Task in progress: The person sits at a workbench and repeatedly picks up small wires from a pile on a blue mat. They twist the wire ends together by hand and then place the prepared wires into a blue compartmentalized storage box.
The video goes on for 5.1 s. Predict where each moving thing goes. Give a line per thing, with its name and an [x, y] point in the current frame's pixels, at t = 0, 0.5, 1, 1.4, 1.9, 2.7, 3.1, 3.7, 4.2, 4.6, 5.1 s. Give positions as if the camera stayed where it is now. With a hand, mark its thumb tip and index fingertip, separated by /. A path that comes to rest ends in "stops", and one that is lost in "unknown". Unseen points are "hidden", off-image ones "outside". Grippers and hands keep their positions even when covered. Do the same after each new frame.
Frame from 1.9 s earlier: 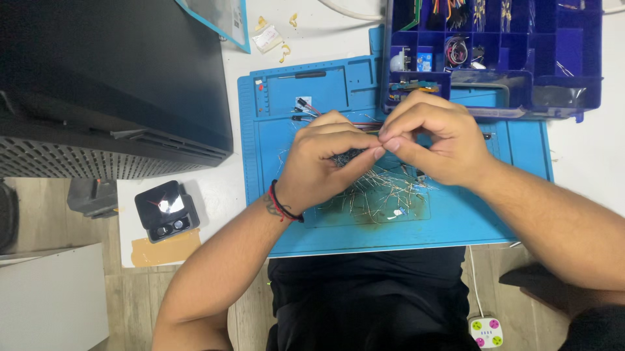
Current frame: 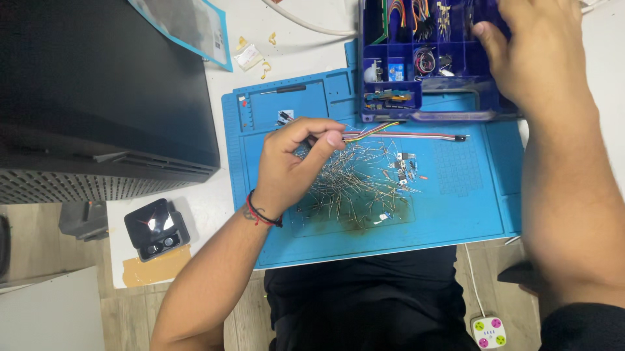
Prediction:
left hand: [337, 136]/[343, 131] [348, 161]/[346, 148] [308, 156]/[325, 143] [299, 132]/[310, 129] [294, 129]/[308, 125] [303, 140]/[322, 136] [317, 147]/[332, 146] [355, 207]/[355, 197] [350, 224]/[350, 219] [349, 208]/[336, 210] [360, 221]/[362, 206]

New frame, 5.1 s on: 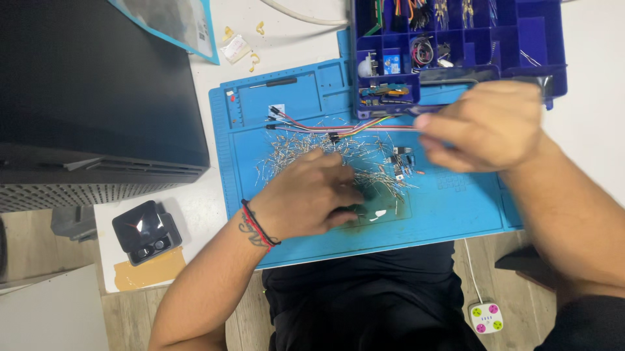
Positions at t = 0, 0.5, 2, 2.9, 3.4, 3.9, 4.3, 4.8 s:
left hand: [356, 218]/[359, 203] [344, 198]/[331, 204] [371, 183]/[371, 172] [368, 177]/[368, 158] [369, 167]/[371, 160] [369, 170]/[371, 167] [372, 176]/[373, 171] [371, 175]/[372, 169]
right hand: [425, 134]/[421, 121] [405, 157]/[396, 138] [380, 170]/[383, 173] [377, 166]/[380, 169] [379, 159]/[382, 162] [375, 164]/[381, 167] [375, 171]/[382, 173] [379, 169]/[383, 172]

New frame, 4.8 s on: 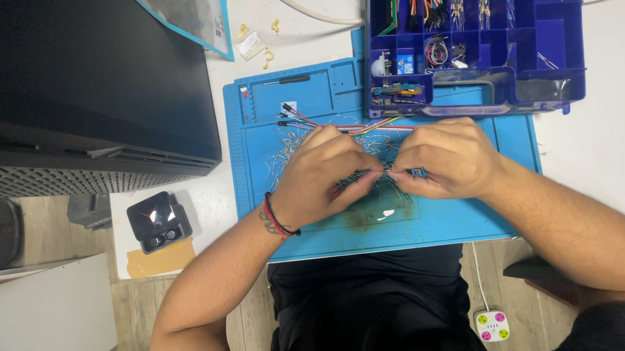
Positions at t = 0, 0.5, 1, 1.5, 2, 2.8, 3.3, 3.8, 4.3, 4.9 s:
left hand: [381, 174]/[381, 167] [382, 175]/[382, 171] [383, 175]/[381, 172] [383, 176]/[380, 173] [382, 174]/[384, 169] [380, 173]/[378, 170] [378, 177]/[373, 179] [380, 170]/[380, 168] [379, 168]/[382, 164] [380, 168]/[382, 163]

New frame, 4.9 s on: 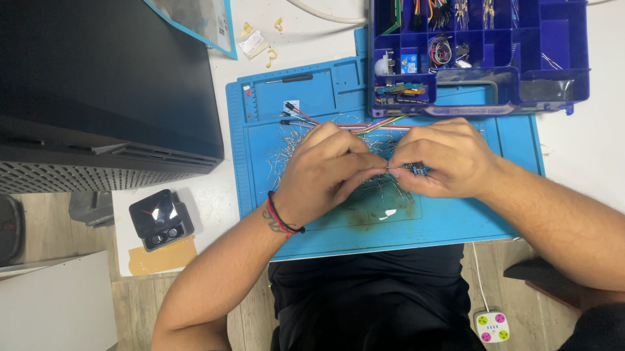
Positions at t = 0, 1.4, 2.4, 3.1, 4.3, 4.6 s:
thin wire-lead resistor: [388, 168] outside hidden hidden hidden hidden
left hand: [383, 167]/[384, 162] [372, 153]/[369, 136] [369, 177]/[361, 170] [360, 172]/[358, 175] [353, 151]/[351, 150] [355, 152]/[355, 148]
right hand: [389, 165]/[391, 165] [548, 0]/[549, 6] [448, 105]/[439, 100] [433, 120]/[424, 115] [365, 145]/[363, 142] [372, 142]/[373, 144]

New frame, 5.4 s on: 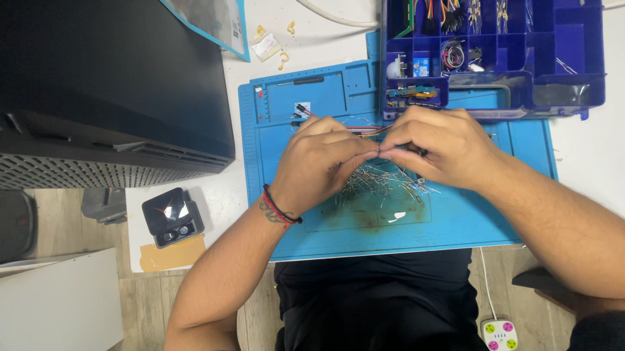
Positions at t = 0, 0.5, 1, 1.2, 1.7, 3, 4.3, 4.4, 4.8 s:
thin wire-lead resistor: [379, 151] [380, 152] [381, 142] [373, 137] [385, 147] [382, 148] [387, 156] [387, 156] [390, 160]
left hand: [369, 152]/[378, 147] [371, 154]/[377, 152] [365, 145]/[373, 142] [364, 140]/[368, 135] [377, 151]/[385, 147] [380, 156]/[379, 147] [385, 159]/[387, 156] [384, 160]/[386, 158] [385, 164]/[387, 162]
right hand: [384, 147]/[382, 148] [387, 145]/[386, 150] [401, 131]/[400, 137] [415, 120]/[420, 115] [390, 141]/[389, 143] [384, 161]/[383, 134] [386, 153]/[392, 154] [386, 152]/[391, 155] [388, 155]/[393, 158]

